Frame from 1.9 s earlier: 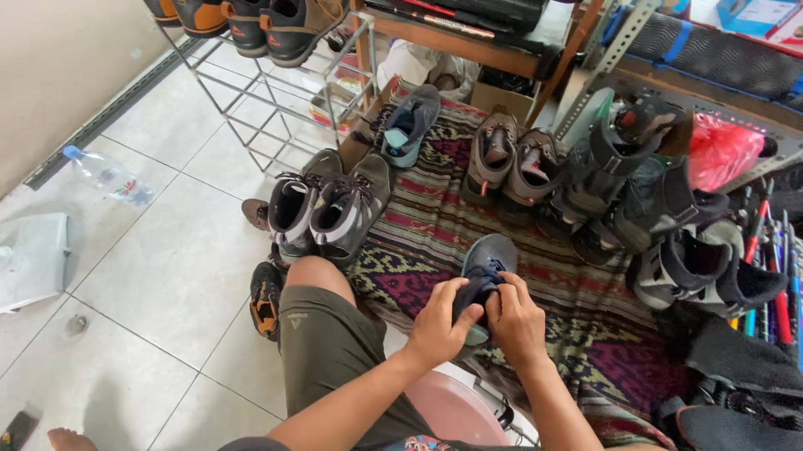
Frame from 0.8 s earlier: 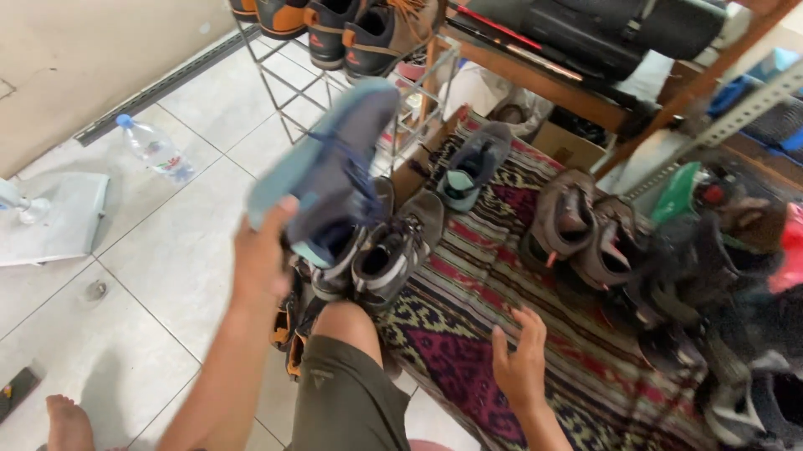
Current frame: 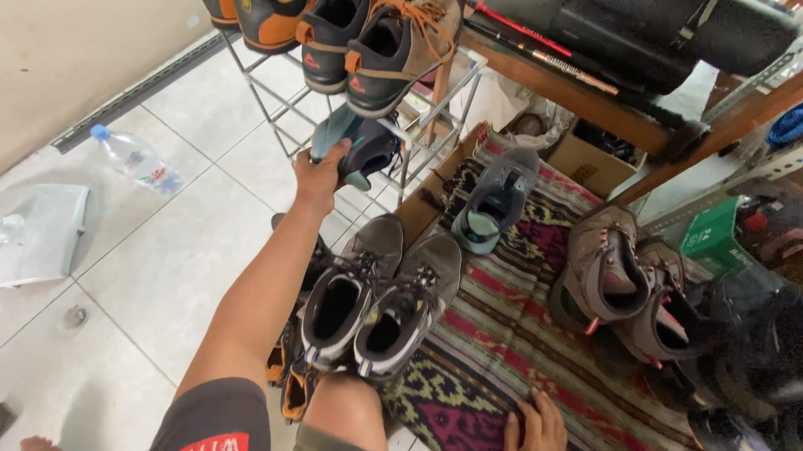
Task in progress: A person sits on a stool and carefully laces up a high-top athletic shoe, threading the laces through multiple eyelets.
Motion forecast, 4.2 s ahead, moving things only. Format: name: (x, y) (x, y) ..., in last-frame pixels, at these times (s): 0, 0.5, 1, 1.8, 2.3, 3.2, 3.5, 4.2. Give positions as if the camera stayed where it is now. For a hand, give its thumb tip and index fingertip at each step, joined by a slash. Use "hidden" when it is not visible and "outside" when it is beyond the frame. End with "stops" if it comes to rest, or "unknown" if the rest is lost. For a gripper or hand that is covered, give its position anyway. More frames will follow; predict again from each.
blue-gray sneaker with teal sole: (358, 142) (377, 127) (398, 158) stops
blue-gray sneaker with teal sole: (496, 199) (496, 199) (496, 199) (545, 274) outside outside outside outside
left hand: (345, 140)/(325, 147) (360, 137)/(337, 146) (347, 184)/(330, 167) (552, 365)/(567, 343) outside outside outside outside
right hand: (511, 410)/(519, 405) (504, 417)/(513, 410) (503, 428)/(510, 425) outside outside outside outside outside

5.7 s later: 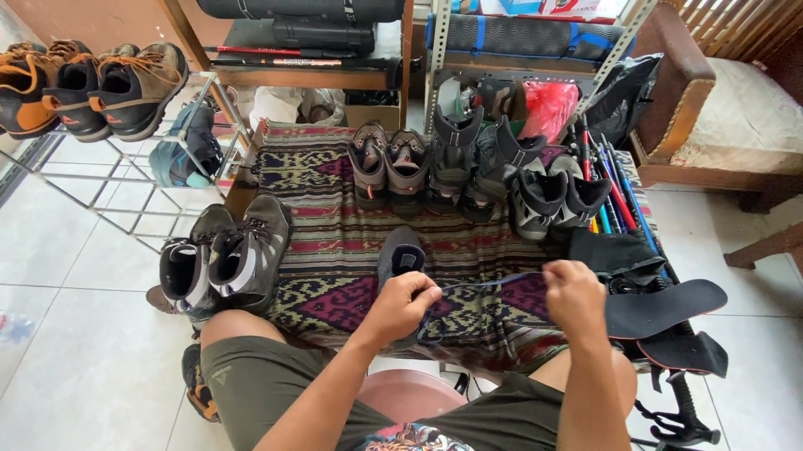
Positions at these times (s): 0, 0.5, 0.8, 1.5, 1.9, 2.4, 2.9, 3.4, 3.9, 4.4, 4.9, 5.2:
navy blue shoelace: (483, 283) (458, 288) (475, 278) (480, 273) (447, 294) (451, 285) (447, 293) (448, 298) stops
left hand: (439, 289)/(440, 298) (447, 287)/(446, 298) (432, 275)/(434, 287) (410, 277)/(411, 286) (444, 287)/(446, 297) (425, 289)/(427, 291) (441, 302)/(441, 266) (444, 303)/(448, 290) (428, 305)/(439, 302) (439, 303)/(437, 298) (437, 302)/(433, 311) (439, 298)/(439, 306)
right hand: (546, 272)/(547, 272) (472, 286)/(469, 285) (533, 272)/(538, 270) (565, 272)/(567, 276) (442, 299)/(437, 291) (472, 291)/(471, 294) (458, 293)/(451, 282) (454, 302)/(458, 276) (447, 306)/(451, 275) (449, 303)/(465, 291) (451, 302)/(466, 291) (450, 299)/(460, 280)

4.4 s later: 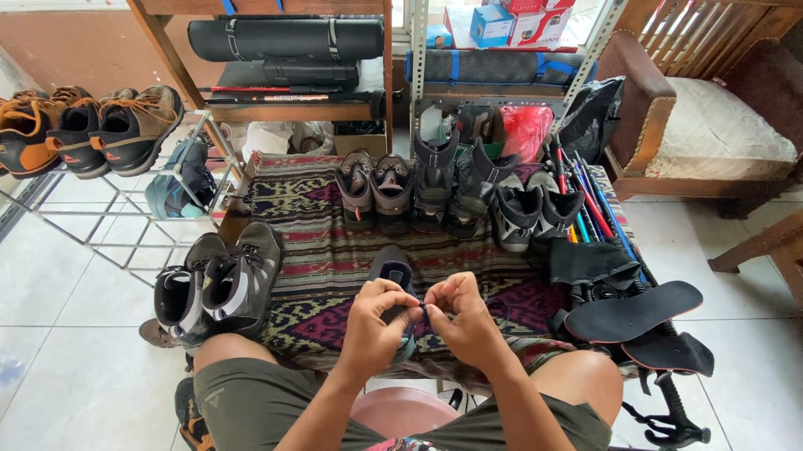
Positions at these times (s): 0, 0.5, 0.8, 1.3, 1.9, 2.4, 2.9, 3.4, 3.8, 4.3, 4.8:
blue-gray sneaker with teal sole: (391, 277) (391, 277) (391, 277) (391, 277) (391, 277) (391, 277) (391, 297) (385, 297) (376, 298) (373, 301) (371, 306)
navy blue shoelace: (423, 307) (426, 308) (426, 307) (423, 305) (425, 309) (447, 289) (486, 316) (474, 312) (478, 312) (475, 312) (469, 314)
left hand: (421, 310)/(419, 305) (419, 309)/(417, 318) (421, 305)/(421, 313) (419, 303)/(418, 312) (422, 306)/(422, 314) (410, 308)/(407, 316) (386, 313)/(375, 295) (372, 286)/(387, 274) (384, 314)/(378, 317) (381, 323)/(381, 320) (380, 311)/(382, 309)
right hand: (432, 310)/(445, 298) (434, 310)/(447, 298) (433, 307)/(441, 288) (427, 305)/(427, 279) (428, 302)/(432, 275) (512, 261)/(511, 271) (593, 252)/(586, 252) (462, 286)/(460, 278) (410, 301)/(407, 298) (408, 301)/(405, 302) (403, 297)/(399, 302)

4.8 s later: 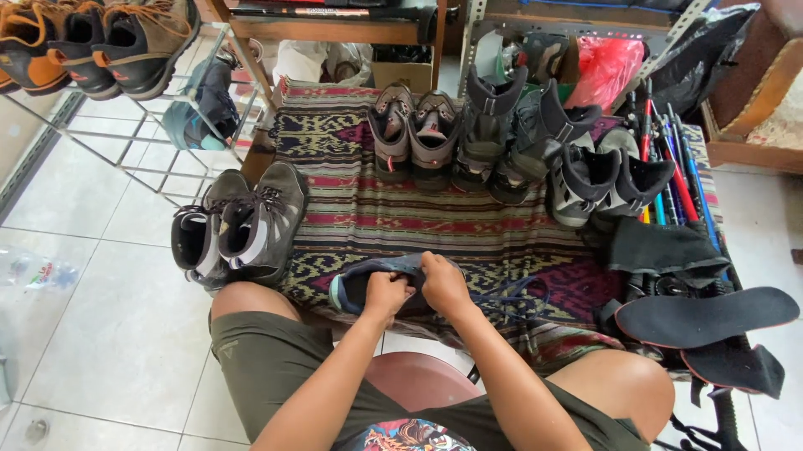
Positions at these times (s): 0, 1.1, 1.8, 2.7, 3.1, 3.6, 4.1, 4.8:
navy blue shoelace: (502, 294) (495, 294) (413, 267) (484, 257) (486, 260) (477, 277) (509, 283) (473, 289)
left hand: (403, 277)/(406, 274) (399, 284)/(404, 289) (336, 233)/(332, 224) (484, 264)/(487, 256) (495, 279)/(496, 287) (498, 287)/(498, 273) (415, 300)/(418, 315) (406, 301)/(406, 313)
right hand: (430, 267)/(425, 272) (417, 278)/(417, 271) (471, 278)/(462, 268) (493, 259)/(495, 242) (487, 256)/(493, 234) (480, 262)/(486, 240) (599, 261)/(616, 254) (499, 287)/(498, 293)

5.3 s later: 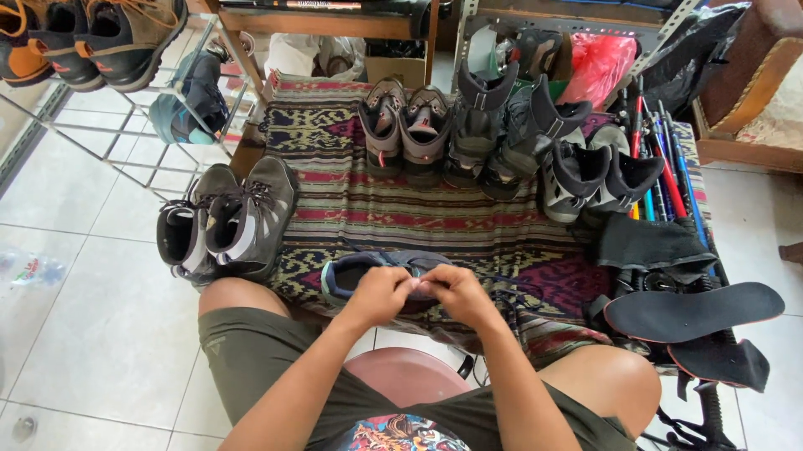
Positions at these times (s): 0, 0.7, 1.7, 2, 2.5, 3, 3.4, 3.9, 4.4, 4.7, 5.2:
navy blue shoelace: (489, 284) (492, 283) (486, 295) (485, 293) (373, 250) (370, 233) (401, 248) stops
left hand: (414, 282)/(413, 288) (403, 272)/(408, 277) (407, 283)/(409, 284) (394, 269)/(397, 271) (329, 221)/(335, 219) (345, 210)/(350, 209) (353, 204)/(357, 203) (403, 211)/(405, 211) (412, 231)/(412, 233) stops
right hand: (421, 287)/(418, 283) (425, 278)/(424, 283) (415, 291)/(418, 291) (409, 298)/(408, 275) (398, 275)/(406, 264) (386, 263)/(381, 251) (401, 229)/(399, 215) (406, 231)/(408, 224) (411, 225)/(418, 220) (406, 230)/(414, 224) (414, 226)/(412, 221)

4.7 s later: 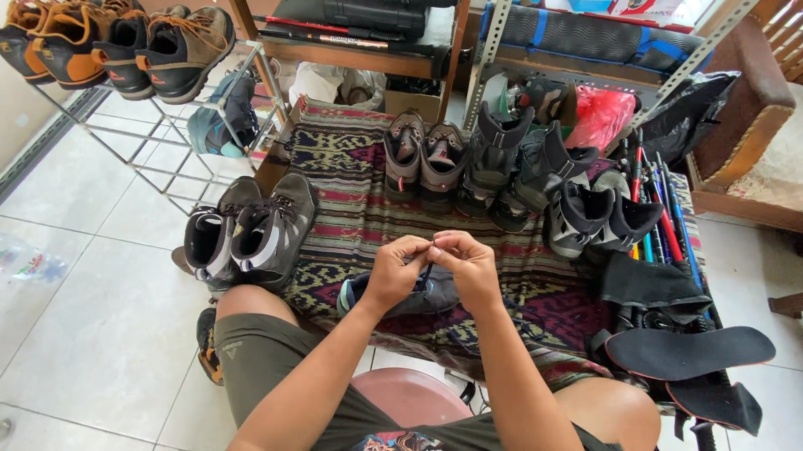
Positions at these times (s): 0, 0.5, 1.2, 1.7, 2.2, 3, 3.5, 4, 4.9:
navy blue shoelace: (427, 267) (427, 266) (387, 251) (394, 251) (419, 275) (385, 263) (398, 265) (390, 254) (399, 250)
left hand: (436, 250)/(436, 258) (434, 249)/(435, 253) (344, 173)/(356, 176) (362, 174)/(374, 178) (417, 288)/(413, 287) (404, 259)/(407, 275) (418, 266)/(419, 277) (402, 246)/(410, 260) (415, 244)/(421, 252)
right hand: (429, 252)/(436, 247) (438, 248)/(436, 243) (432, 301)/(435, 289) (410, 284)/(411, 277) (427, 271)/(419, 267) (463, 284)/(463, 285) (466, 298)/(472, 290) (457, 287)/(449, 276) (402, 291)/(410, 278)

